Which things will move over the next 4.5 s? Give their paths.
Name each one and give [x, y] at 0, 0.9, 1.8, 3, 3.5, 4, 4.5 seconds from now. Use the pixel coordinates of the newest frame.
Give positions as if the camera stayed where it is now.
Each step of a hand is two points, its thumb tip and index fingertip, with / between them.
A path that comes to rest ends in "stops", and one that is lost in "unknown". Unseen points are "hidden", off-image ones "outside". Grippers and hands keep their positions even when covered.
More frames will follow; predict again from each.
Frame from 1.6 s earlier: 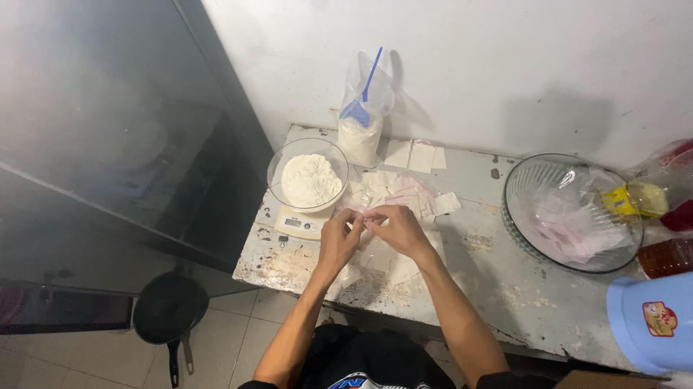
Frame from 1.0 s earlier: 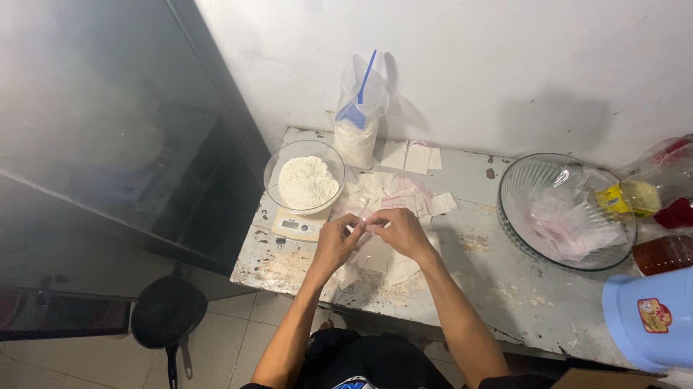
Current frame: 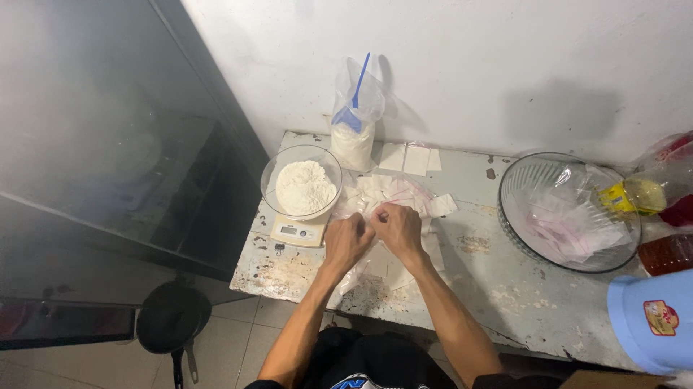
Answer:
small clear zip bag of white powder: [368, 226] [367, 223] [368, 225] [315, 205] [289, 189] [291, 183] [300, 187]
left hand: [372, 227]/[361, 235] [379, 232]/[369, 204] [379, 231]/[375, 209] [290, 197]/[315, 188] [236, 169]/[273, 158] [246, 154]/[294, 160] [234, 177]/[250, 149]
right hand: [374, 217]/[374, 218] [374, 220]/[373, 217] [374, 226]/[372, 227] [321, 194]/[320, 186] [306, 192]/[298, 185] [310, 188]/[306, 180] [310, 180]/[309, 175]

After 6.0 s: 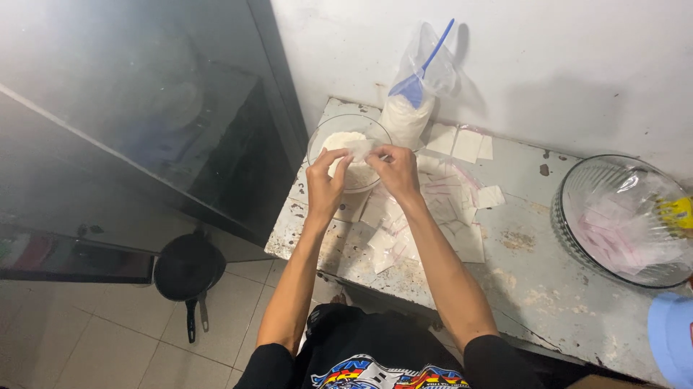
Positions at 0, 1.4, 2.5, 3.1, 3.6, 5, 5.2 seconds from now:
small clear zip bag of white powder: [360, 153] [380, 166] [466, 189] [545, 210] [613, 227] hidden hidden
left hand: [353, 156]/[354, 150] [374, 159]/[373, 157] [461, 169]/[469, 169] [520, 201]/[514, 194] [513, 215]/[508, 213] [437, 203]/[439, 203] [439, 204]/[437, 202]
right hand: [369, 159]/[368, 153] [385, 162]/[386, 158] [472, 211]/[471, 204] [570, 220]/[566, 216] [631, 231]/[632, 224] outside [639, 199]/[641, 188]

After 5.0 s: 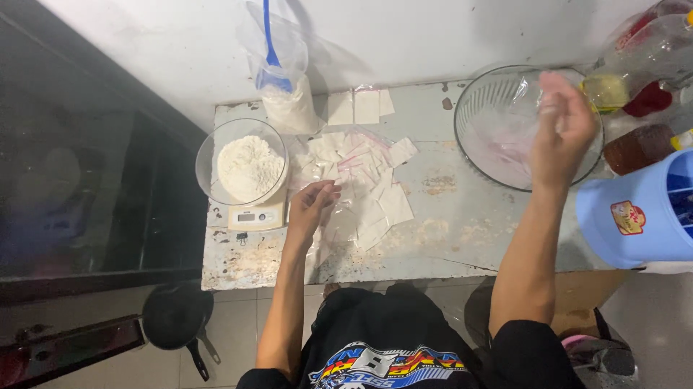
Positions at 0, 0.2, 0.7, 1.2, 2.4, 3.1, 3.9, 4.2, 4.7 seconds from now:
small clear zip bag of white powder: hidden hidden [348, 209] [342, 205] [335, 187] [345, 184] [348, 192] [347, 196] [344, 197]
left hand: [330, 186]/[336, 184] [333, 186]/[336, 183] [341, 202]/[340, 197] [341, 207]/[339, 200] [328, 183]/[340, 184] [346, 186]/[349, 186] [347, 181]/[345, 181] [345, 182]/[347, 182] [338, 184]/[341, 182]
right hand: [554, 98]/[544, 79] [501, 117]/[499, 105] [354, 214]/[356, 198] [343, 201]/[344, 190] [346, 188]/[343, 160] [352, 182]/[348, 175] [353, 188]/[352, 184] [350, 190]/[353, 186] [348, 190]/[347, 187]

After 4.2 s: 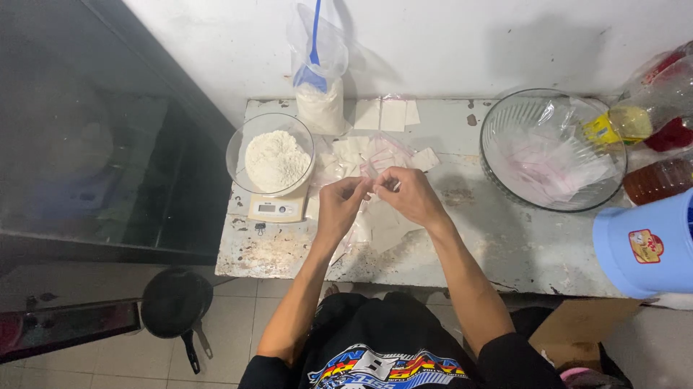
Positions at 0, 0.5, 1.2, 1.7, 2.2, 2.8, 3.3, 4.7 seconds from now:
small clear zip bag of white powder: [371, 194] [368, 195] [372, 193] [371, 191] [371, 189] [358, 181] [262, 173] [225, 147]
left hand: [373, 181]/[373, 181] [365, 182]/[367, 181] [371, 181]/[373, 186] [368, 187]/[364, 193] [363, 185]/[360, 192] [359, 187]/[363, 202] [196, 176]/[227, 147] [168, 122]/[207, 115]
right hand: [375, 190]/[377, 187] [373, 189]/[373, 186] [375, 187]/[374, 182] [374, 185]/[374, 183] [378, 178]/[373, 180] [355, 166]/[350, 162] [283, 161]/[279, 166] [248, 154]/[242, 144]

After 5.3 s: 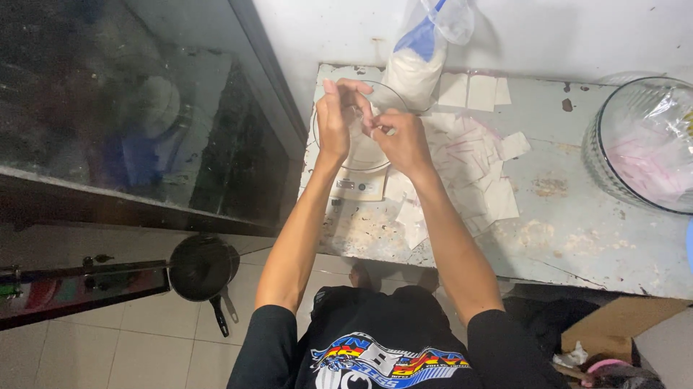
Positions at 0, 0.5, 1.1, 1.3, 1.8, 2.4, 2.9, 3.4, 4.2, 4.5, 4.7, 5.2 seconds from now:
small clear zip bag of white powder: [357, 121] [364, 112] [370, 112] [369, 116] [384, 109] [461, 120] [545, 137] [596, 159] [554, 196] [522, 194] [501, 187] [484, 172]
left hand: [322, 82]/[373, 90] [342, 125]/[345, 94] [344, 135]/[346, 109] [358, 136]/[355, 109] [392, 141]/[367, 107] [449, 128]/[449, 126] [540, 148]/[540, 151] [585, 170]/[582, 171] [550, 184]/[540, 176] [496, 208]/[492, 200] [468, 198]/[465, 193] [442, 195]/[434, 180]
right hand: [372, 131]/[366, 127] [369, 123]/[370, 114] [378, 123]/[377, 116] [377, 122]/[377, 115] [391, 120]/[392, 115] [474, 131]/[470, 124] [549, 152]/[547, 149] [597, 176]/[596, 176] [573, 189]/[568, 187] [540, 182]/[532, 178] [507, 179]/[499, 172] [488, 165]/[489, 150]

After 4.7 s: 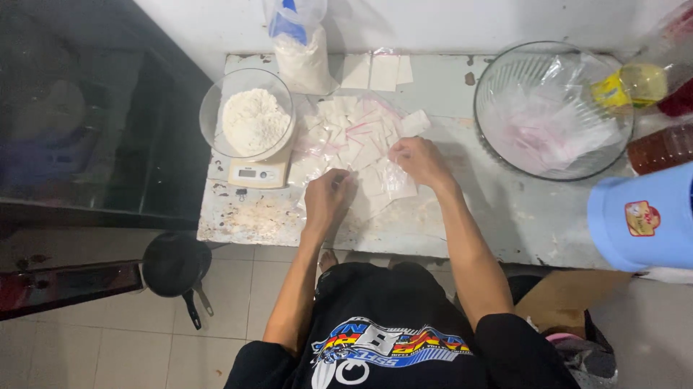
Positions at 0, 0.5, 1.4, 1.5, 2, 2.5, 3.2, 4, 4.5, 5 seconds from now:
small clear zip bag of white powder: [390, 169] [374, 155] [389, 167] [389, 164] [518, 125] [534, 123] hidden hidden hidden hidden
left hand: [350, 181]/[350, 176] [337, 179]/[328, 165] [366, 178]/[363, 164] [368, 177]/[364, 163] [341, 181]/[341, 166] [335, 183]/[334, 183] [343, 165]/[336, 171] [343, 168]/[341, 152] [350, 148]/[354, 149] [355, 164]/[358, 164]
right hand: [393, 160]/[388, 154] [377, 147]/[378, 132] [387, 165]/[397, 146] [389, 164]/[396, 148] [531, 122]/[534, 115] [533, 123]/[550, 107] [523, 123]/[513, 121] [364, 156]/[366, 149] [356, 161]/[356, 156] [362, 164]/[363, 161]

